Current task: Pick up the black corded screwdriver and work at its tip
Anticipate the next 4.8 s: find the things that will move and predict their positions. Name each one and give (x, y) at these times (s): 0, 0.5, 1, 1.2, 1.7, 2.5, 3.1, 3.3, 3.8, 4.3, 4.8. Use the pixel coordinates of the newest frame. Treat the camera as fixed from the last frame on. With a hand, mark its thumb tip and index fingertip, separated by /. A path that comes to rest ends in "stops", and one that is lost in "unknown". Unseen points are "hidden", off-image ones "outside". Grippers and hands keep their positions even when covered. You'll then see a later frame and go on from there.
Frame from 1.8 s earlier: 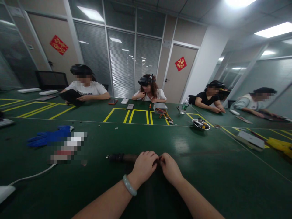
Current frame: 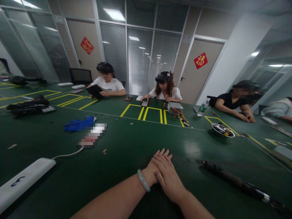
black corded electric screwdriver: (235, 179) (235, 179) (235, 179) (235, 179) (202, 163) (153, 157) stops
left hand: (169, 170)/(174, 157) (170, 173)/(174, 157) (176, 172)/(175, 156) (176, 171)/(175, 156) (180, 176)/(184, 156) (175, 168)/(179, 156) (174, 165)/(175, 155) (173, 165)/(177, 156) (172, 169)/(178, 164) stops
right hand: (158, 172)/(154, 160) (158, 175)/(154, 161) (258, 179)/(271, 180) (259, 182)/(272, 194) (227, 164)/(222, 170) (177, 168)/(174, 157) (199, 181)/(197, 177) (196, 175)/(192, 174) (190, 175)/(187, 174) (186, 170)/(182, 170) (185, 169)/(181, 169)

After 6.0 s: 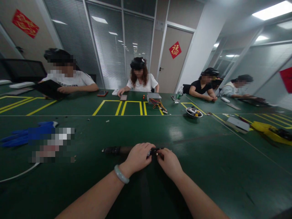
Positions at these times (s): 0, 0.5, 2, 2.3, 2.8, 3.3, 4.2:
left hand: (151, 156)/(156, 149) (151, 155)/(156, 150) (151, 156)/(157, 149) (153, 155)/(155, 151) (152, 156)/(152, 154) stops
right hand: (160, 156)/(156, 154) (160, 155)/(156, 153) (164, 162)/(163, 159) (164, 156)/(162, 156) (161, 154)/(158, 154) (160, 155)/(158, 155) (159, 155)/(157, 156)

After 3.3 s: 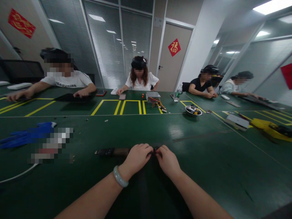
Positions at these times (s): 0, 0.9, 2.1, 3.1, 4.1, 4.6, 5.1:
black corded electric screwdriver: (123, 152) (124, 152) (123, 152) (123, 152) (139, 152) (207, 148) (207, 148)
left hand: (150, 154)/(152, 154) (151, 154)/(152, 154) (152, 154)/(151, 154) (150, 153)/(150, 153) (155, 159)/(156, 143) (149, 151)/(145, 138) (150, 153)/(147, 140)
right hand: (159, 154)/(157, 154) (157, 154)/(155, 155) (157, 154)/(155, 155) (157, 152)/(154, 153) (169, 152)/(168, 153) unknown

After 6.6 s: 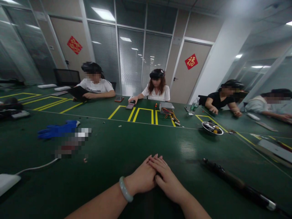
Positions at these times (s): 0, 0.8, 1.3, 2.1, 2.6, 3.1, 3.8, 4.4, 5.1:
black corded electric screwdriver: (235, 181) (235, 181) (232, 179) (145, 162) (140, 163) (132, 158) stops
left hand: (160, 179)/(166, 163) (164, 181)/(167, 163) (165, 180)/(167, 163) (164, 178)/(170, 157) (166, 176)/(167, 162) (156, 164)/(157, 157) (157, 165)/(159, 162) (158, 167)/(158, 165) (161, 169)/(160, 167)
right hand: (158, 177)/(149, 162) (262, 179)/(268, 181) (252, 175)/(253, 183) (166, 162)/(161, 157) (193, 205)/(191, 187) (180, 179)/(177, 173) (173, 171)/(172, 172) (176, 165)/(173, 165) (170, 171)/(166, 171)

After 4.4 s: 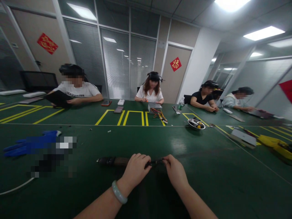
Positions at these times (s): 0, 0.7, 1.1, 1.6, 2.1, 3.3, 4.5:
right hand: (167, 161)/(164, 162) (161, 168)/(158, 169) (164, 171)/(161, 168) (161, 167)/(159, 168) (161, 169)/(159, 171) (160, 168)/(158, 169) (160, 168)/(157, 169)

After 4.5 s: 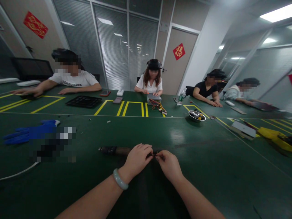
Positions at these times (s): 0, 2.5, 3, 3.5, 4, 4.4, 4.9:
black corded electric screwdriver: (125, 151) (207, 152) (208, 152) (208, 152) (197, 148) (140, 149) (135, 151)
left hand: (152, 157)/(152, 155) (152, 159)/(151, 145) (149, 162)/(153, 148) unknown
right hand: (159, 157)/(156, 157) (216, 155)/(216, 151) (137, 169)/(134, 153) (220, 155)/(224, 153) (208, 148)/(207, 148) (157, 151)/(156, 147) (170, 159)/(170, 155)

